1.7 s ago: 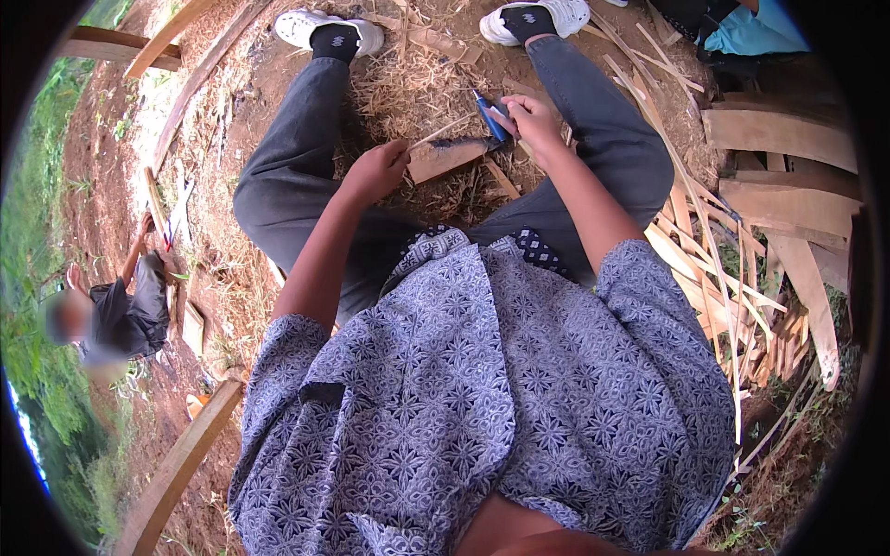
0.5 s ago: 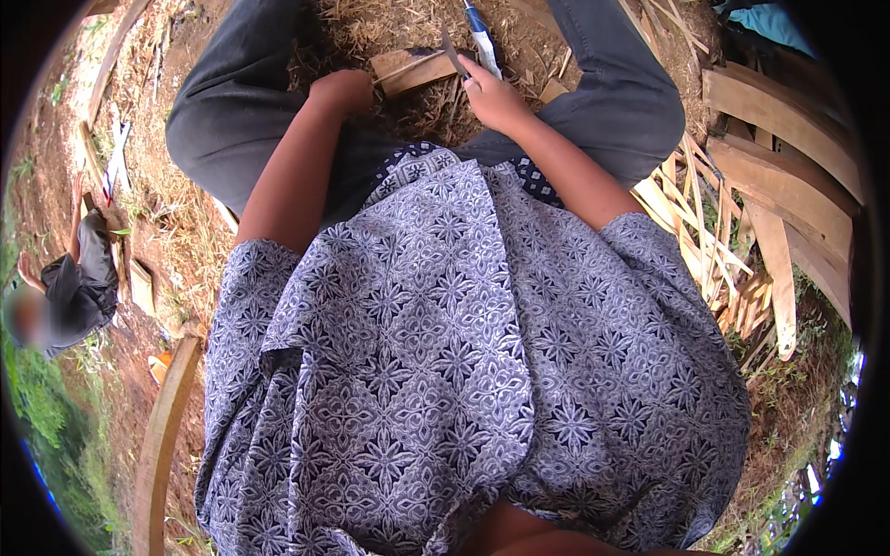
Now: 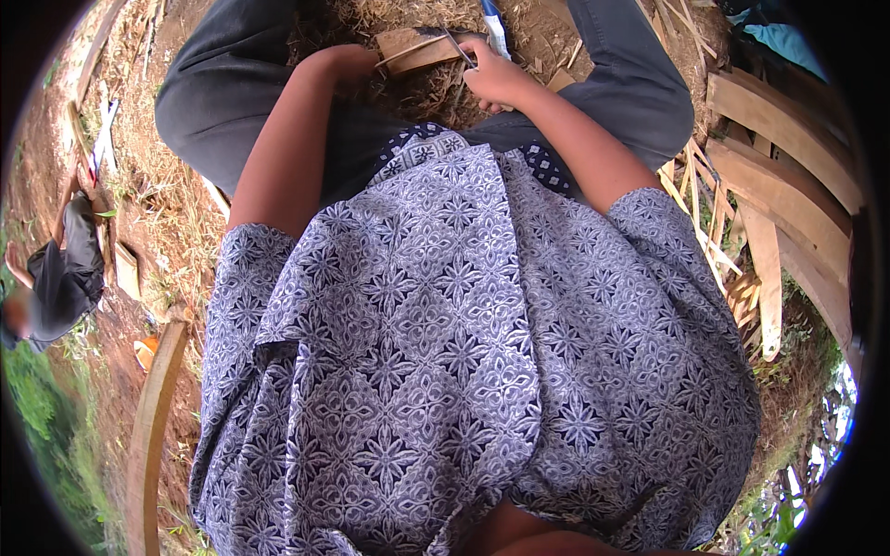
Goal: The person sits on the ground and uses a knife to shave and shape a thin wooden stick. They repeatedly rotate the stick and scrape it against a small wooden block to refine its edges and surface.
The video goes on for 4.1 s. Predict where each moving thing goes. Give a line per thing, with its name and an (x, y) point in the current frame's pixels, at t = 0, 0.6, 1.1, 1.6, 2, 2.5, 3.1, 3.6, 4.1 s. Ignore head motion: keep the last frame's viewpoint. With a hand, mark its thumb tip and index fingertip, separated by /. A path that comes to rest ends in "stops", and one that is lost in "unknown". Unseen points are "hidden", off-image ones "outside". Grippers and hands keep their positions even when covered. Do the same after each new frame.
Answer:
knife with pale wooden handle: (473, 67) (483, 67) (485, 75) (492, 71) (493, 80) (496, 83) (499, 83) stops
thin wooden stick: (391, 58) (394, 51) (403, 57) (404, 63) (410, 66) (412, 65) (414, 65) stops
left hand: (362, 73)/(359, 76) (377, 53)/(376, 47) (388, 64)/(388, 55) (393, 66)/(390, 58) (398, 70)/(397, 62) (401, 74)/(395, 65) (402, 73)/(395, 63) (406, 73)/(393, 63) (402, 67)/(394, 62)
right hand: (470, 74)/(466, 50) (474, 70)/(472, 49) (473, 65)/(471, 33) (477, 56)/(475, 38) (479, 59)/(479, 53) (478, 61)/(480, 58) stops

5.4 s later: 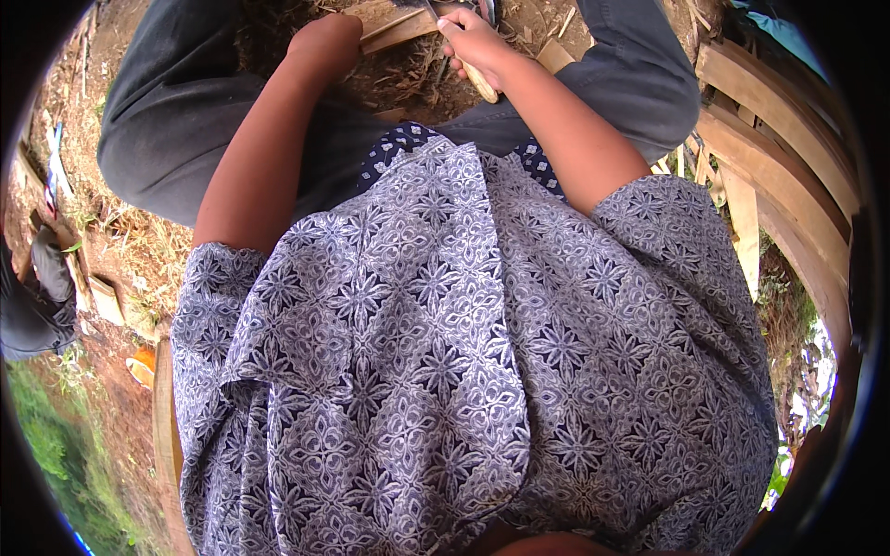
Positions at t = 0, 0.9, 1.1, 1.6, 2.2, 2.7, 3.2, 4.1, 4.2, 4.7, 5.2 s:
knife with pale wooden handle: (458, 51) (472, 10) (475, 9) (482, 7) (482, 7) hidden hidden hidden hidden hidden hidden
thin wooden stick: (370, 36) (351, 18) (348, 22) outside outside outside outside outside outside outside outside
thin wooden stick: hidden hidden hidden hidden (597, 167) outside outside outside outside outside outside
left hand: (345, 46)/(345, 44) (350, 6)/(369, 10) (346, 21)/(365, 26) (334, 7)/(342, 8) outside outside outside outside outside outside outside
right hand: (443, 23)/(439, 28) (454, 10)/outside (433, 16)/outside outside (580, 175)/(587, 178) (533, 0)/outside outside (482, 4)/outside (483, 2)/outside outside (475, 1)/outside

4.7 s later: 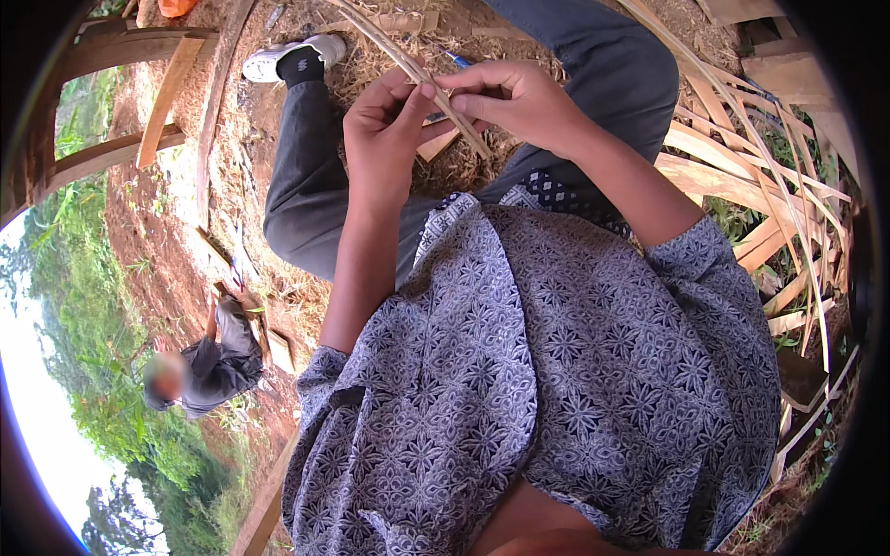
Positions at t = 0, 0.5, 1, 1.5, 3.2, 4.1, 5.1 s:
knife with pale wooden handle: hidden hidden hidden hidden (580, 90) (530, 105) (517, 122)
thin wooden stick: (414, 75) (411, 83) (410, 82) (406, 85) (449, 143) (423, 132) (447, 143)
thin wooden stick: (420, 71) (416, 79) (416, 79) (411, 83) (446, 140) (428, 129) (444, 140)
left hand: (426, 85)/(426, 64) (414, 87)/(416, 68) (417, 85)/(416, 70) (391, 82)/(410, 69) (440, 157)/(440, 161) (404, 96)/(421, 102) (444, 152)/(448, 156)
right hand: (454, 101)/(434, 82) (452, 116)/(430, 86) (451, 122)/(428, 87) (451, 128)/(428, 93) (555, 83)/(566, 62) (501, 104)/(499, 77) (482, 116)/(490, 113)

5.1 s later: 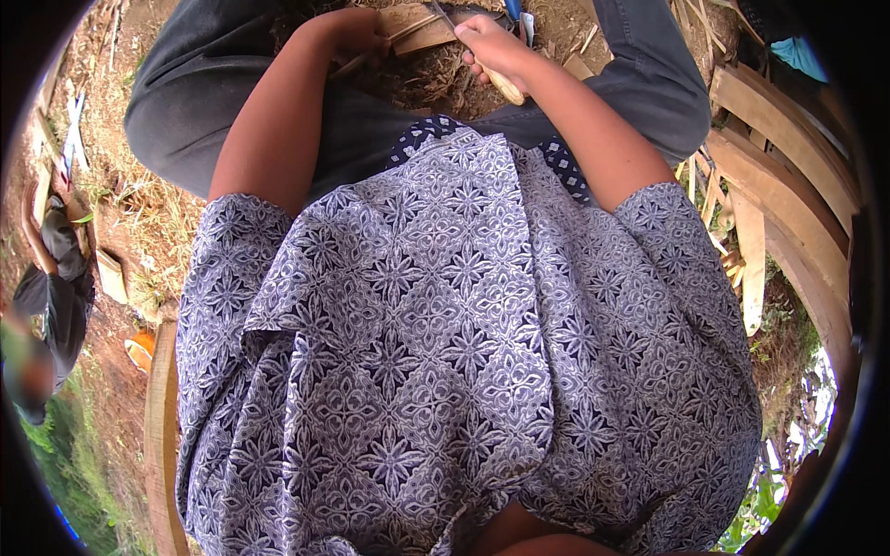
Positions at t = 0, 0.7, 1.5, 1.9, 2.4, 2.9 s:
knife with pale wooden handle: (474, 53) (475, 54) (483, 52) (483, 58) (473, 61) (461, 38)
left hand: (382, 48)/(381, 55) (385, 44)/(383, 53) (382, 44)/(375, 42) (382, 42)/(374, 44) stops
right hand: (455, 31)/(459, 31) (455, 32)/(458, 33) (464, 30)/(459, 41) (464, 32)/(458, 38) (459, 32)/(451, 30) (442, 12)/(436, 11)

